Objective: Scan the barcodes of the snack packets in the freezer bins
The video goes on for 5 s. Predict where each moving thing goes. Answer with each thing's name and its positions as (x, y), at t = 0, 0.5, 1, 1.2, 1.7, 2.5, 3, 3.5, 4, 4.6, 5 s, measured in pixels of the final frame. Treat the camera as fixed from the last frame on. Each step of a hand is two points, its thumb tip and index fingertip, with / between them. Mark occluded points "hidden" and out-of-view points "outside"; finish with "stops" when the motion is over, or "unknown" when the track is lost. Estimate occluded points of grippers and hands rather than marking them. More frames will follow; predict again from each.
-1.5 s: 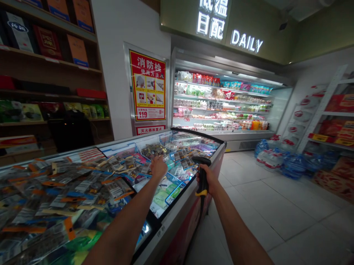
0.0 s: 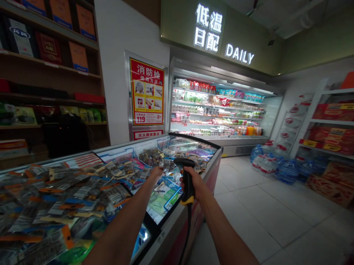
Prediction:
black and yellow barcode scanner: (187, 179) (186, 179) (196, 178) (201, 179) (207, 179) (192, 179) (197, 180) (202, 180) (213, 182) (206, 186) (209, 188)
clear snack packet: (167, 167) (165, 168) (140, 164) hidden hidden hidden hidden hidden hidden hidden hidden
orange-edged snack packet: hidden hidden hidden hidden (180, 167) (168, 167) (160, 167) (150, 173) hidden hidden hidden
clear snack packet: hidden hidden hidden hidden hidden hidden hidden hidden hidden (175, 163) (181, 170)
left hand: (164, 176)/(167, 172) (162, 176)/(163, 174) (150, 172)/(152, 166) (156, 175)/(160, 174) (182, 168)/(175, 165) unknown
right hand: (185, 167)/(182, 173) (184, 168)/(181, 173) (194, 168)/(192, 173) (199, 168)/(196, 173) (205, 168)/(201, 173) (190, 167)/(187, 173) (195, 168)/(191, 173) (200, 169)/(196, 174) (210, 171)/(207, 175) (204, 174)/(201, 179) (206, 175)/(203, 181)

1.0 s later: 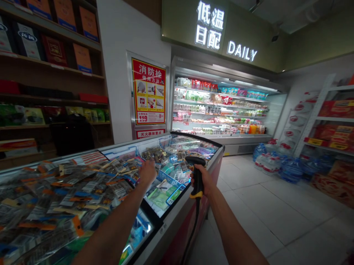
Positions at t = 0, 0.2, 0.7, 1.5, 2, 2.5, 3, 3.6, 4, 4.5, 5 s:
black and yellow barcode scanner: (197, 174) (202, 175) (207, 175) (193, 175) (197, 176) (202, 176) (213, 178) (207, 182) (209, 183) (196, 187) (188, 178)
orange-edged snack packet: hidden hidden (182, 164) (170, 165) (162, 165) (153, 170) hidden hidden hidden hidden hidden
clear snack packet: hidden hidden hidden hidden hidden hidden hidden (176, 161) (183, 167) (166, 159) (153, 164)
left hand: (153, 169)/(155, 164) (158, 172)/(162, 171) (184, 166)/(177, 162) unknown
right hand: (195, 165)/(192, 169) (200, 165)/(197, 169) (205, 165)/(202, 169) (191, 164)/(188, 169) (195, 165)/(192, 170) (200, 165)/(196, 170) (210, 167)/(207, 172) (205, 171)/(202, 176) (206, 172)/(204, 177) (193, 173)/(189, 180) (186, 167)/(184, 172)

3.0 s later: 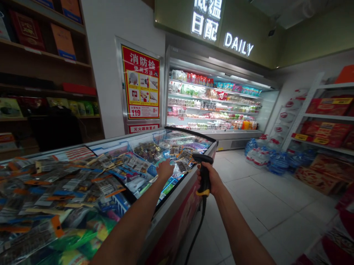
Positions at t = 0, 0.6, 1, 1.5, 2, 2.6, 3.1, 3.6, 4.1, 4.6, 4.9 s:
black and yellow barcode scanner: (204, 173) (198, 177) (200, 178) (187, 182) (179, 173) (200, 163) (215, 158) (204, 157) (197, 163) (188, 169) (175, 172)
clear snack packet: hidden (169, 156) (175, 163) (158, 155) (144, 160) hidden hidden hidden hidden hidden hidden
bunch of snack packets: hidden hidden hidden hidden hidden (179, 152) (188, 152) (185, 153) (176, 162) hidden hidden
clear snack packet: hidden hidden hidden hidden hidden hidden hidden hidden hidden (168, 160) (157, 153)
left hand: (172, 165)/(169, 160) (172, 162)/(170, 157) (176, 168)/(175, 161) (157, 159)/(153, 152) (141, 163)/(141, 155) (163, 152)/(160, 144) (189, 151)/(184, 147) (181, 154)/(179, 153) unknown
right hand: (202, 162)/(199, 166) (196, 166)/(193, 171) (197, 167)/(195, 172) (183, 168)/(180, 175) (177, 162)/(175, 167) (197, 155)/(196, 158) (214, 151)/(211, 153) (203, 150)/(200, 153) (196, 153)/(193, 157) (186, 159)/(184, 164) (174, 161)/(171, 167)

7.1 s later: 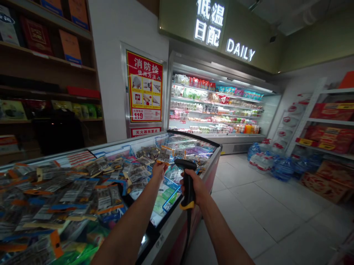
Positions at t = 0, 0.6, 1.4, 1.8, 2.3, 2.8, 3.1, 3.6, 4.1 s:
black and yellow barcode scanner: (188, 182) (193, 176) (204, 178) (191, 179) (186, 180) (191, 174) (196, 173) (207, 174) (203, 176)
orange-edged snack packet: (163, 158) (143, 162) hidden hidden hidden hidden hidden hidden hidden
clear snack packet: hidden hidden (183, 166) (168, 157) (162, 157) hidden hidden hidden hidden
left hand: (165, 163)/(163, 162) (146, 162)/(148, 158) (182, 167)/(181, 164) (166, 161)/(165, 159) (160, 161)/(159, 160) unknown
right hand: (186, 169)/(183, 175) (191, 165)/(189, 170) (202, 167)/(200, 173) (190, 166)/(187, 172) (184, 168)/(181, 174) (189, 164)/(187, 169) (194, 164)/(193, 168) (206, 164)/(203, 168) (201, 166)/(198, 170)

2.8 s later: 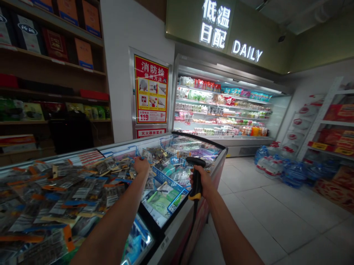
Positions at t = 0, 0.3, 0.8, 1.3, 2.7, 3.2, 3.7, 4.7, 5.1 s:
black and yellow barcode scanner: (196, 176) (202, 175) (213, 177) (209, 179) (195, 176) (203, 172) (207, 172) (199, 179) (191, 181)
clear snack packet: hidden hidden hidden (178, 168) (157, 158) hidden hidden hidden hidden
orange-edged snack packet: hidden hidden hidden hidden hidden hidden hidden (171, 162) (168, 154)
right hand: (195, 166)/(192, 171) (200, 166)/(198, 170) (212, 167)/(208, 171) (207, 168)/(204, 173) (194, 165)/(191, 170) (201, 164)/(198, 168) (206, 163)/(203, 167) (196, 167)/(194, 172) (189, 169)/(186, 174)

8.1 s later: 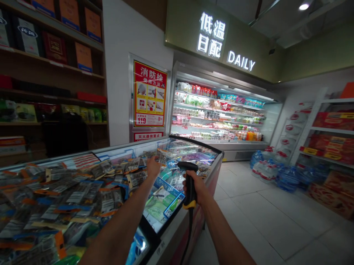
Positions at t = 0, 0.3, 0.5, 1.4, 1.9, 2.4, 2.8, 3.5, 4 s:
black and yellow barcode scanner: (189, 183) (186, 182) (186, 182) (218, 182) (213, 181) (204, 185) (191, 184) (189, 178) (181, 176)
orange-edged snack packet: (161, 158) (142, 155) (132, 158) hidden hidden hidden hidden hidden hidden
tan-edged snack packet: hidden hidden hidden (202, 174) (191, 176) (182, 169) (170, 162) (165, 161) (131, 158)
left hand: (160, 163)/(158, 157) (142, 162)/(141, 155) (133, 165)/(132, 158) (202, 179)/(203, 171) (191, 180)/(189, 179) (182, 176)/(180, 168) (172, 168)/(168, 160) (166, 170)/(165, 161) (130, 165)/(127, 157)
right hand: (187, 171)/(185, 176) (184, 170)/(182, 176) (184, 171)/(181, 176) (216, 172)/(214, 176) (212, 171)/(209, 176) (203, 173)/(200, 178) (189, 172)/(186, 178) (188, 167)/(185, 172) (180, 165)/(178, 171)

